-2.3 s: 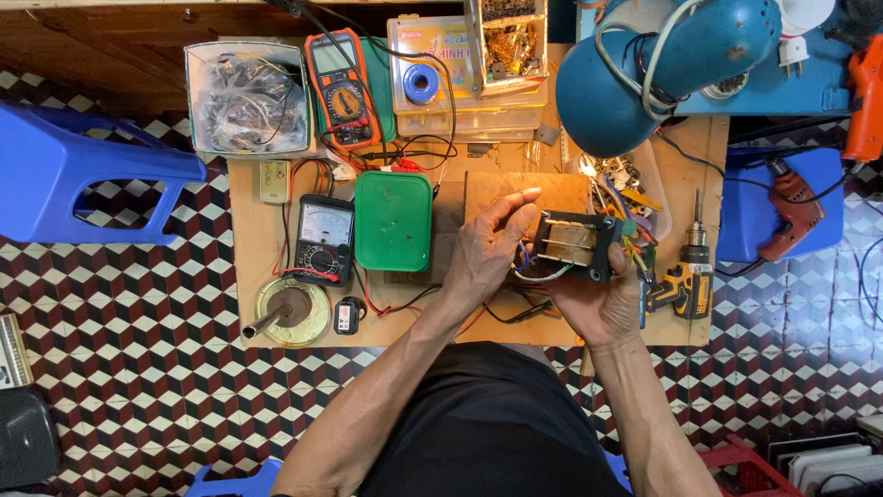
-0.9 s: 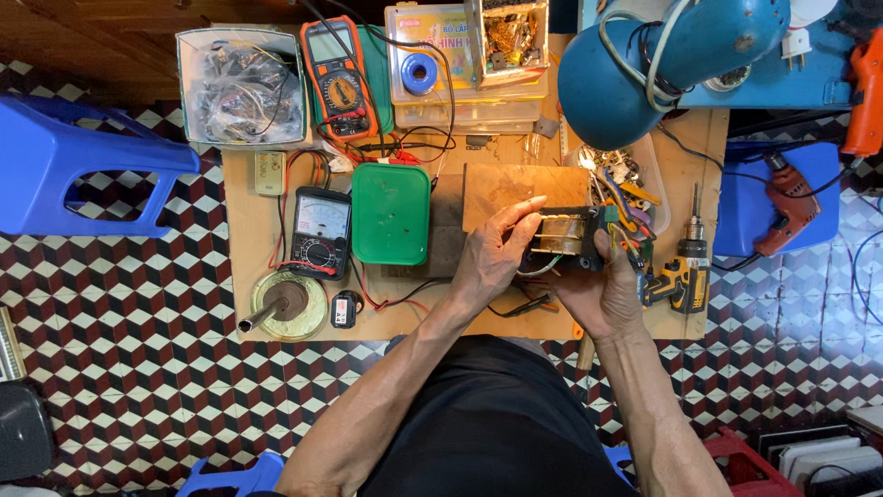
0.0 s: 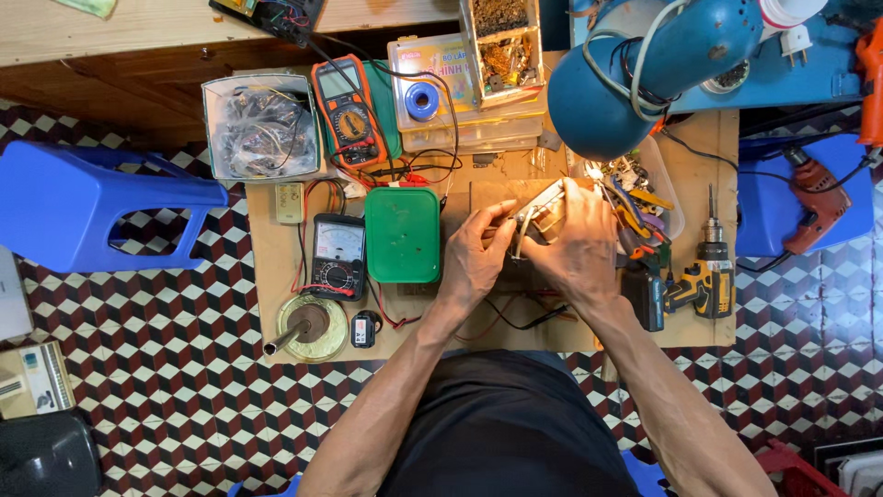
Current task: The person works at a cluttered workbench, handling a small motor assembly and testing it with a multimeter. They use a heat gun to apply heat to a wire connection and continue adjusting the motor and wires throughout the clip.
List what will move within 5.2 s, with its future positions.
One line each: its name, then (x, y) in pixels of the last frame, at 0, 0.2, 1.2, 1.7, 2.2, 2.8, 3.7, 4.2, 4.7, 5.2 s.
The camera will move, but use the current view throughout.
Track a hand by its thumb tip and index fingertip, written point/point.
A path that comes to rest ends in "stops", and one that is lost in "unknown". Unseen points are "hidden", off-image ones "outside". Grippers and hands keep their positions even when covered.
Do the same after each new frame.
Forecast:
flat gray metal strip: (542, 199) (535, 196) (536, 189) (537, 187) (528, 186) (532, 192) (539, 199) (539, 196) (514, 217) (467, 247)
left hand: (512, 223)/(510, 202) (515, 223)/(512, 200) (510, 214)/(507, 207) (521, 210)/(513, 204) (503, 207)/(499, 207) (481, 212)/(474, 208) (517, 210)/(521, 214) (514, 210)/(523, 216) (499, 236)/(503, 238) (463, 264)/(459, 263)
right hand: (525, 234)/(569, 178) (519, 230)/(562, 175) (547, 210)/(573, 175) (556, 174)/(559, 173) (551, 172)/(562, 179) (557, 176)/(563, 178) (564, 178)/(563, 174) (564, 170)/(559, 170) (529, 199)/(530, 189) (477, 235)/(471, 229)

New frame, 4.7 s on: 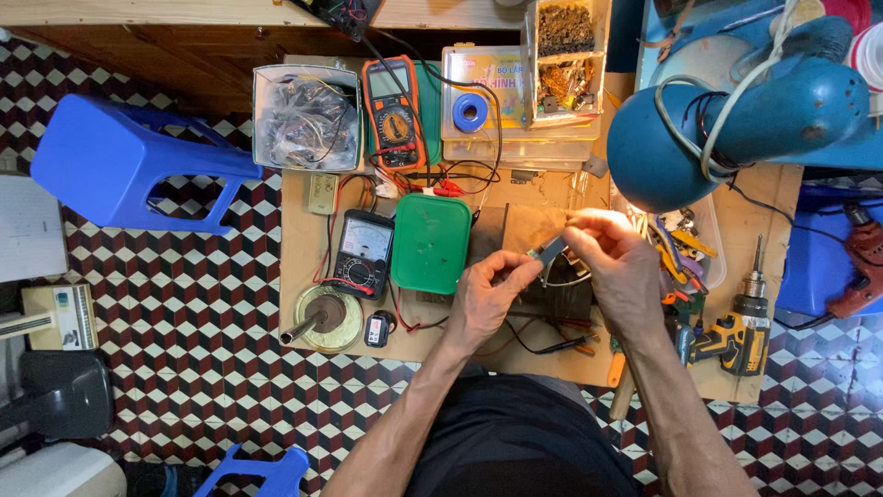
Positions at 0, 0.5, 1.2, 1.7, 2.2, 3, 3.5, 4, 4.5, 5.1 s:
flat gray metal strip: (550, 251) (497, 278) (529, 260) (540, 238) (542, 244) (565, 291) (553, 277) (577, 293) (580, 294) (541, 311)
left hand: (532, 268)/(534, 269) (490, 290)/(486, 287) (473, 199)/(476, 199) (484, 187)/(486, 190) (490, 185)/(489, 186) (453, 170)/(459, 164) (532, 245)/(538, 245) (568, 273)/(574, 266) (565, 271)/(570, 264) (543, 304)/(540, 295)
right hand: (569, 236)/(571, 225) (509, 263)/(504, 255) (564, 249)/(569, 238) (533, 270)/(535, 251) (540, 277)/(540, 261) (599, 288)/(598, 280) (602, 271)/(593, 259) (618, 270)/(602, 272) (611, 270)/(599, 277) (559, 280)/(550, 276)

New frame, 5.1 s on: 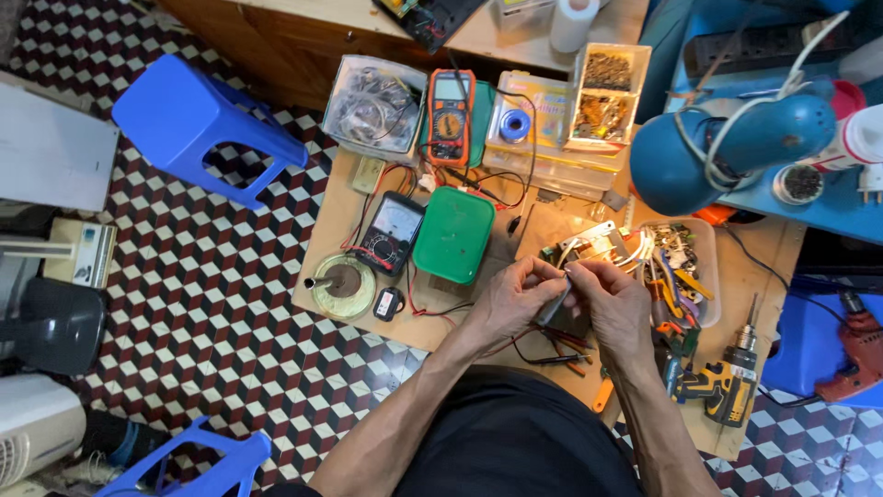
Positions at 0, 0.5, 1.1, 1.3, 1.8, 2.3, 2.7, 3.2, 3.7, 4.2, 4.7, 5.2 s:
flat gray metal strip: (553, 305) (452, 250) (446, 233) stops
left hand: (559, 285)/(557, 282) (455, 250)/(448, 247) (462, 232)/(457, 217) (539, 258)/(533, 245) (570, 270)/(557, 261) (559, 251)/(560, 260) (564, 256)/(561, 264) (568, 248)/(566, 247) (570, 250)/(568, 245) (581, 248)/(571, 248) stops
right hand: (576, 269)/(568, 268) (461, 237)/(455, 237) (520, 311)/(516, 304) (623, 304)/(615, 299) (635, 267)/(624, 269) (639, 279)/(629, 279) (566, 287)/(581, 276) (605, 273)/(615, 267) (608, 262)/(614, 265) (600, 246)/(618, 270) (601, 248)/(612, 265) (603, 251)/(611, 266)

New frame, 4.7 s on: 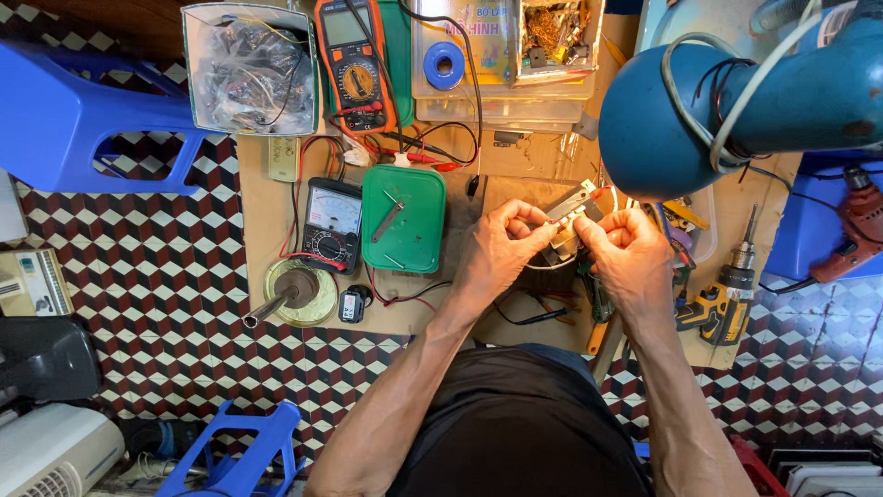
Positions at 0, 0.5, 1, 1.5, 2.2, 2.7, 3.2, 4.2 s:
small motor assembly with white wires: (568, 224) (570, 222) (587, 228) (576, 216) stops
crumpled white tissue: (356, 155) (356, 155) (356, 155) (356, 155) (356, 155) (355, 152) (347, 154) (455, 319)
left hand: (553, 227)/(543, 221) (552, 229)/(544, 224) (519, 226)/(526, 220) (512, 226)/(517, 216) (409, 295)/(406, 281) (346, 152)/(332, 152) (340, 163)/(343, 167) (455, 362)/(445, 309)
right hand: (579, 221)/(595, 238) (582, 224)/(594, 236) (686, 237)/(626, 225) (664, 258)/(660, 218) (641, 265)/(642, 214) (659, 326)/(668, 290) (551, 323)/(536, 305) (476, 329)/(454, 314)

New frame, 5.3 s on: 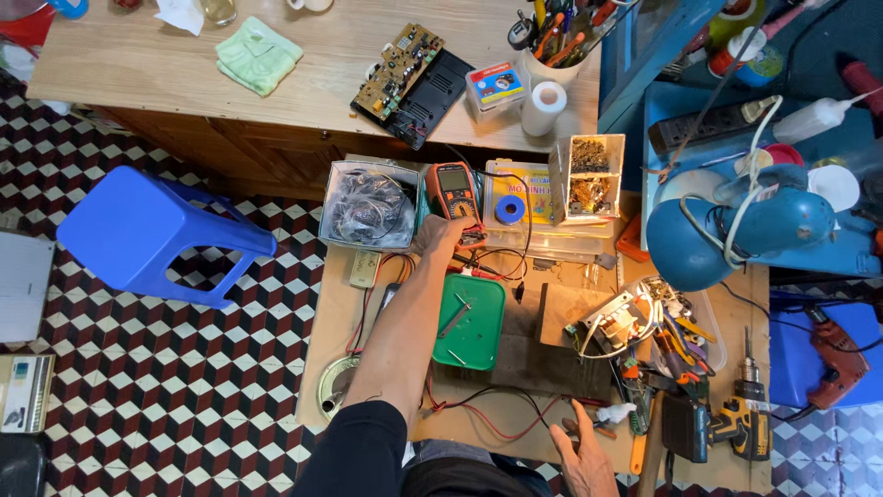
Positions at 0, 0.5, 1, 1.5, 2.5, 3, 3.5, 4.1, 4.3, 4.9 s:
orange digital multimeter: (457, 202) (416, 165) hidden hidden (616, 468) (567, 418) (552, 399) (558, 433) (575, 441) (602, 454)
red and black test probes with leads: (579, 425) (599, 436) (622, 449) (648, 464) (637, 491) (576, 445) (586, 431) (591, 473) (600, 423) (618, 423)
left hand: (472, 219)/(453, 227) (417, 179)/(421, 196) unknown
right hand: (554, 424)/(576, 402) (519, 387)/(515, 364) (419, 354)/(411, 334) (663, 469)/(651, 471) (623, 482)/(625, 465) (571, 426)/(581, 426) (588, 428)/(585, 418) (600, 436)/(593, 412) (585, 454)/(591, 447) (576, 453)/(587, 442)

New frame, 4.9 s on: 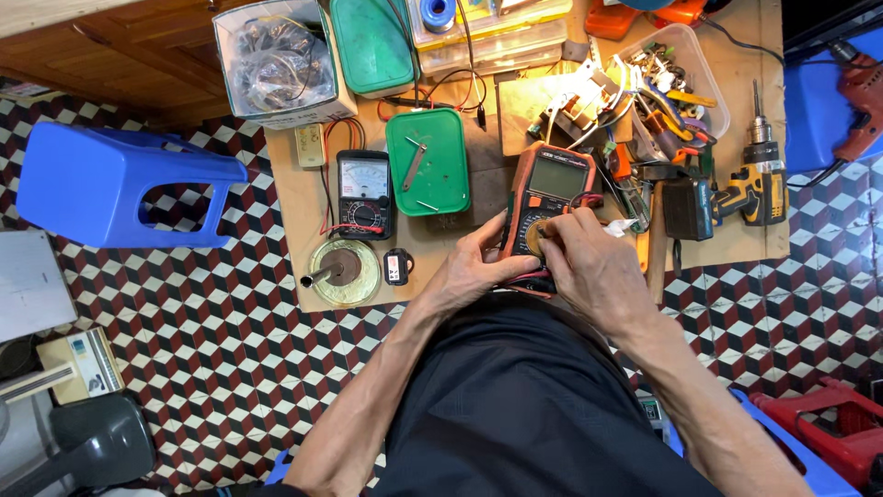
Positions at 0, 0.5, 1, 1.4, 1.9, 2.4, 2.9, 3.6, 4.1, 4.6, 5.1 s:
small motor assembly with white wires: (584, 99) (584, 99) (584, 99) (584, 99) (584, 99) (584, 99) (584, 99) (584, 99) (584, 99) (584, 99) (590, 76)
orange digital multimeter: (546, 217) (539, 233) (537, 239) (519, 249) (438, 147) (390, 62) (361, 28) (359, 20) stops
red and black test probes with leads: (586, 203) (586, 216) (586, 223) (569, 226) (577, 256) (577, 246) (617, 261) (607, 186) (648, 183) (624, 160) (603, 128)
left hand: (531, 263)/(526, 206) (520, 278)/(520, 224) (516, 285)/(519, 231) (500, 285)/(502, 235) (441, 172)/(439, 154) (397, 98)/(401, 84) (361, 49)/(359, 42) (615, 167)/(635, 216) (623, 244)/(616, 245) (548, 141)/(538, 141) (543, 111)/(546, 105)
right hand: (543, 245)/(553, 230) (538, 264)/(537, 243) (532, 271)/(534, 252) (535, 279)/(534, 248) (583, 279)/(580, 249) (582, 266)/(584, 242) (616, 273)/(616, 249) (506, 308)/(542, 303) (666, 186)/(642, 167) (629, 161)/(610, 160) (600, 126)/(585, 132)

